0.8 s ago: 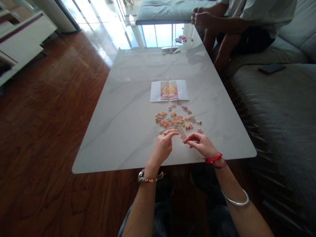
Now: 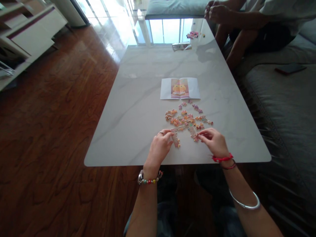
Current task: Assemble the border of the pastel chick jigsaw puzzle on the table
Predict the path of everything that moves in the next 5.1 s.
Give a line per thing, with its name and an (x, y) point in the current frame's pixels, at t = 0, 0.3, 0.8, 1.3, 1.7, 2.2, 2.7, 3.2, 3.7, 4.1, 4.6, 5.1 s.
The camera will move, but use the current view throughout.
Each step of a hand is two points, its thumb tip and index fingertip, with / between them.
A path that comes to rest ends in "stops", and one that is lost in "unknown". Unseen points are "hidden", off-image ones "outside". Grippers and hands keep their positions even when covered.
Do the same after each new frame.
pink and cream puzzle piece: (197, 136) (220, 135) stops
pink edge puzzle piece: (211, 131) (211, 131) (210, 129) (207, 124) (193, 136) (180, 147) (178, 147) (182, 148) (197, 142) (199, 142) (199, 143) (211, 131)
left hand: (171, 141)/(175, 136) (171, 138)/(174, 134) (175, 128)/(178, 125) (184, 118)/(188, 115) (177, 134)/(179, 131) (172, 145)/(175, 141) (172, 148)/(175, 144) (173, 147)/(175, 144) (193, 152)/(196, 144) (196, 151)/(199, 142) (195, 151)/(197, 144) (179, 142)/(180, 137)
right hand: (199, 136)/(199, 135) (222, 133)/(222, 133) (208, 131)/(208, 128) (208, 127)/(205, 126) (195, 142)/(192, 137) (184, 150)/(179, 148) (182, 150)/(179, 148) (187, 150)/(186, 147) (200, 144)/(198, 141) (200, 143)/(199, 141) (202, 146)/(199, 137) (211, 130)/(209, 124)

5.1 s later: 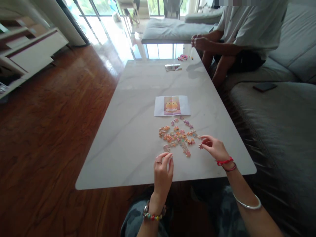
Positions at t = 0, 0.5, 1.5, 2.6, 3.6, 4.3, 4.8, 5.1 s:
pink and orange puzzle piece: hidden hidden hidden (190, 140) (188, 149) (189, 153) stops
left hand: (172, 159)/(173, 153) (163, 133)/(164, 130) (164, 140)/(166, 137) (165, 144)/(168, 141) (177, 149)/(180, 145) (189, 159)/(192, 156) stops
right hand: (202, 145)/(199, 139) (207, 134)/(205, 132) (200, 148)/(198, 146) (193, 143)/(190, 140) (192, 149)/(188, 150) (191, 154)/(188, 154) (191, 155)/(191, 157) (190, 155)/(190, 157)

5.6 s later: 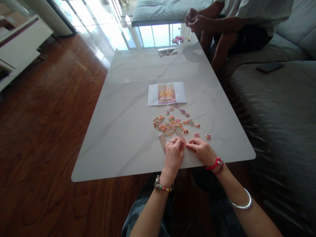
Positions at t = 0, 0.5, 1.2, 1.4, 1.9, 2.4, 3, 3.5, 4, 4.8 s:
pink edge puzzle piece: (197, 135) (197, 135) (197, 135) (196, 137) (186, 148) (188, 148) (186, 149) hidden hidden hidden
left hand: (183, 145)/(185, 145) (180, 142)/(180, 137) (160, 137)/(161, 134) (164, 139)/(166, 136) (171, 141)/(174, 137) (185, 149)/(190, 148) (181, 146)/(186, 138) (182, 146)/(186, 139) (184, 145)/(187, 138) (186, 149)/(188, 140)
right hand: (188, 147)/(185, 148) (188, 132)/(186, 129) (197, 135)/(195, 130) (197, 137)/(197, 137) (187, 149)/(187, 149) (189, 148)/(189, 147) (187, 150)/(186, 152) (186, 150)/(186, 151) (188, 152)/(186, 154) (191, 134)/(190, 134)

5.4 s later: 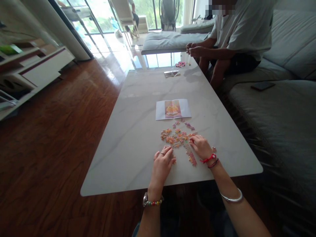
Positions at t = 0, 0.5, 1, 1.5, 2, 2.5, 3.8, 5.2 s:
yellow and orange puzzle piece: hidden hidden hidden hidden (196, 142) (197, 141) (190, 140) (188, 142)
left hand: (173, 159)/(174, 149) (172, 157)/(174, 147) (172, 154)/(175, 146) (172, 152)/(176, 145) (171, 152)/(175, 145) (170, 147)/(173, 142) (176, 148)/(175, 139) (168, 145)/(169, 139)
right hand: (191, 143)/(190, 143) (196, 144)/(193, 141) (192, 146)/(185, 142) (188, 145)/(181, 141) (198, 135)/(193, 131) (203, 142)/(202, 140) (193, 140)/(192, 139) (190, 145)/(189, 144)

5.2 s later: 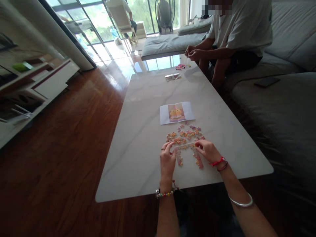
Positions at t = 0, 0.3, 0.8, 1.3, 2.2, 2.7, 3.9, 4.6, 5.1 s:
yellow and orange puzzle piece: (195, 145) (189, 151) (194, 149) (193, 149) (190, 157) (205, 145) hidden (209, 143) (209, 143)
dark pink patterned puzzle piece: hidden hidden hidden hidden hidden hidden (195, 147) (174, 171) (193, 163)
left hand: (174, 150)/(176, 144) (178, 158)/(180, 150) (181, 159)/(183, 148) (180, 158)/(181, 145) (178, 161)/(179, 159) (174, 160)/(176, 157) (172, 158)/(174, 154) (169, 159)/(171, 158) (192, 165)/(192, 164)
right hand: (196, 148)/(195, 147) (193, 154)/(190, 152) (197, 152)/(194, 150) (197, 152)/(194, 150) (194, 157)/(191, 157) (207, 148)/(205, 146) (197, 150)/(197, 149) (176, 171)/(176, 174) (196, 165)/(196, 164)

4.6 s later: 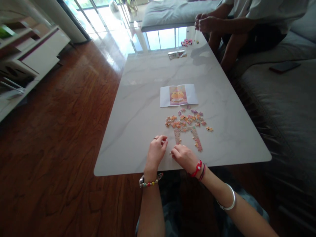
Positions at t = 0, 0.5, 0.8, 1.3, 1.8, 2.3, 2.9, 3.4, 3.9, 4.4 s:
dark pink patterned puzzle piece: (171, 153) (192, 146) (187, 148) (179, 149) (179, 147) (179, 147) (188, 143) (205, 137) stops
left hand: (167, 142)/(168, 141) (190, 148)/(190, 147) (186, 150)/(186, 150) (178, 152)/(176, 149) (173, 146)/(177, 140) (176, 147)/(180, 144) (175, 144)/(181, 143) (177, 135)/(181, 133) (175, 125)/(176, 121) (173, 123)/(175, 120)
right hand: (173, 153)/(173, 156) (195, 148)/(195, 147) (190, 151)/(188, 149) (182, 151)/(181, 152) (181, 149)/(179, 149) (182, 149)/(180, 149) (191, 144)/(192, 145) (212, 128)/(209, 128) (208, 122)/(207, 119) (202, 124)/(202, 124)

